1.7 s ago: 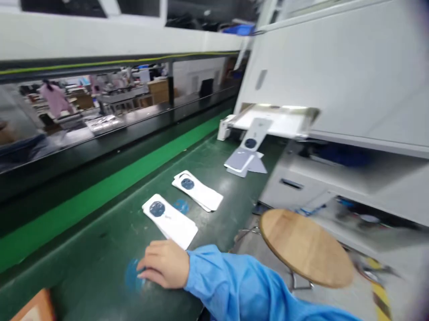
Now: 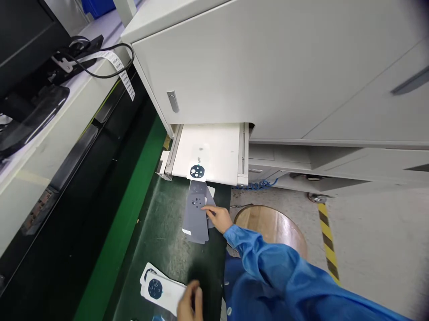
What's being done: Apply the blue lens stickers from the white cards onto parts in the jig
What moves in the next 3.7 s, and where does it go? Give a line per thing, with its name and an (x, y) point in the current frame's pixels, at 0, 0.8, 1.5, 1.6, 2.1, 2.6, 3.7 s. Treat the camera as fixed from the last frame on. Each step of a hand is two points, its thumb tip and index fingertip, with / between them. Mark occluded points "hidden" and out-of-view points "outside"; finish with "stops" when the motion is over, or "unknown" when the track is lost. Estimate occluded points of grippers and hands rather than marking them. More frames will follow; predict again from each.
bunch of white and grey phone back covers: (196, 217) (189, 209) (173, 249) (176, 240) (182, 225) (187, 277) (187, 279)
left hand: (191, 272)/(190, 268) (195, 223)/(181, 214) (173, 244)/(170, 245) (176, 236)/(174, 238) (180, 220)/(179, 222) (184, 276)/(185, 271) (181, 275)/(181, 275)
right hand: (206, 209)/(200, 207) (194, 211)/(196, 203) (200, 221)/(199, 212) (206, 210)/(209, 199) (190, 206)/(190, 192) (195, 247)/(190, 237) (198, 244)/(202, 247)

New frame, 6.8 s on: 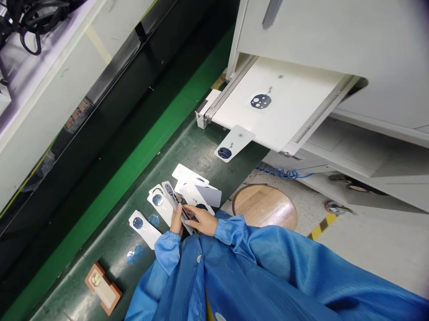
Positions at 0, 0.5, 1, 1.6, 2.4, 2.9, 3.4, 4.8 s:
bunch of white and grey phone back covers: (178, 207) (185, 212) (185, 213) (179, 209) (185, 212) (176, 215) (177, 212) (178, 208)
left hand: (179, 202)/(181, 200) (190, 207)/(179, 206) (190, 207)/(180, 206) (181, 208)/(184, 205) (180, 209)/(184, 206) (181, 218)/(180, 207) (180, 207)/(184, 209) (181, 207)/(182, 202)
right hand: (185, 223)/(180, 206) (202, 205)/(202, 195) (197, 201)/(197, 203) (194, 196)/(190, 200) (195, 209)/(194, 213) (209, 203)/(209, 186) (200, 208)/(202, 210) (193, 186)/(196, 180)

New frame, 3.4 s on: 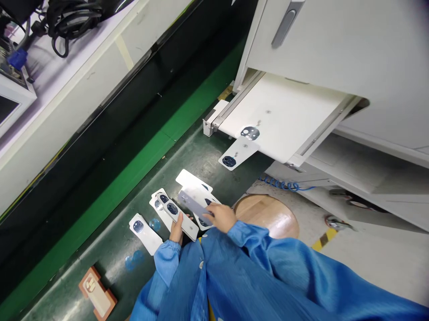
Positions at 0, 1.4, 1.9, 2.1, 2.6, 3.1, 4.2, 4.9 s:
white phone back cover: (239, 152) (239, 152) (239, 152) (239, 152) (216, 171) (252, 160) hidden hidden
white phone back cover: (257, 125) (257, 125) (257, 125) (257, 125) (257, 125) (257, 125) hidden (215, 171)
left hand: (184, 213)/(187, 215) (184, 212)/(185, 207) (173, 214)/(183, 217) (173, 215)/(183, 219) (178, 220)/(190, 220) stops
right hand: (204, 214)/(205, 217) (197, 192)/(199, 186) (198, 201)/(196, 201) (186, 220)/(189, 225) (212, 176)/(211, 168) (247, 164)/(253, 160) unknown

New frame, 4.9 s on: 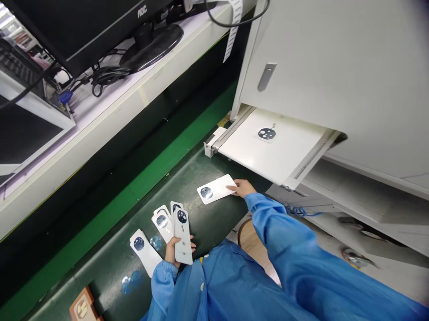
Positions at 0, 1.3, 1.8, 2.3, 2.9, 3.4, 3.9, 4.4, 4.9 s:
bunch of white and grey phone back covers: (182, 234) (186, 222) (190, 224) (188, 238) (185, 272) (186, 277) stops
left hand: (180, 238)/(192, 237) (188, 210)/(179, 203) (187, 215)/(185, 207) unknown
right hand: (223, 186)/(229, 185) (195, 249)/(192, 226) unknown

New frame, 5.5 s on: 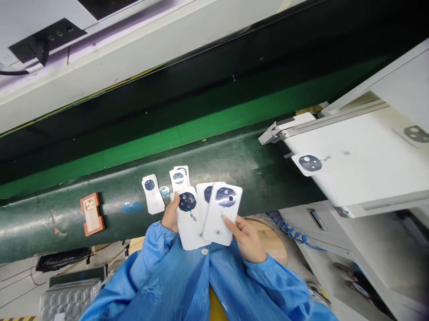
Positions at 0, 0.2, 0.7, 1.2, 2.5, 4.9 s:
bunch of white and grey phone back covers: (192, 218) (192, 219) (198, 219) (191, 219) (183, 190) (155, 199)
left hand: (178, 191)/(193, 194) (171, 189)/(197, 195) (179, 192)/(189, 192) (173, 188)/(195, 194) (180, 191)/(175, 184) (163, 221)/(149, 202)
right hand: (224, 219)/(214, 214) (236, 216)/(226, 212) (209, 224)/(201, 220) (233, 215)/(225, 211) (189, 192)/(194, 185) (165, 210)/(162, 203)

